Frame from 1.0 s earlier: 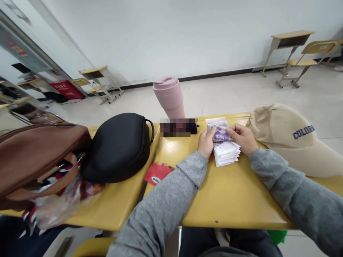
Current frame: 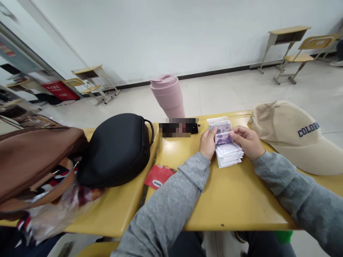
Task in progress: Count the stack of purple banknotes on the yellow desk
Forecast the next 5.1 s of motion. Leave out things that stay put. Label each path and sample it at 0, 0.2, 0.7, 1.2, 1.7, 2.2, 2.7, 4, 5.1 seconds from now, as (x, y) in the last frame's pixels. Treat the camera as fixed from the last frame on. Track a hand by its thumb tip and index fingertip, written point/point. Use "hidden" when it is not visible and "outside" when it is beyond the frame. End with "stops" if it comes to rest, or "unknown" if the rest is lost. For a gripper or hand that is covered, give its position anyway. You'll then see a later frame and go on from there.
left hand: (218, 126)/(221, 129) (218, 125)/(221, 128) (221, 129)/(221, 129) (225, 132)/(222, 130) (223, 131)/(221, 129) (218, 127)/(220, 128) (215, 125)/(218, 127) (222, 129)/(220, 127) (217, 125)/(219, 126)
right hand: (230, 134)/(231, 136) (230, 133)/(232, 137) (236, 126)/(236, 138) (231, 128)/(233, 136) (227, 130)/(231, 136) stops

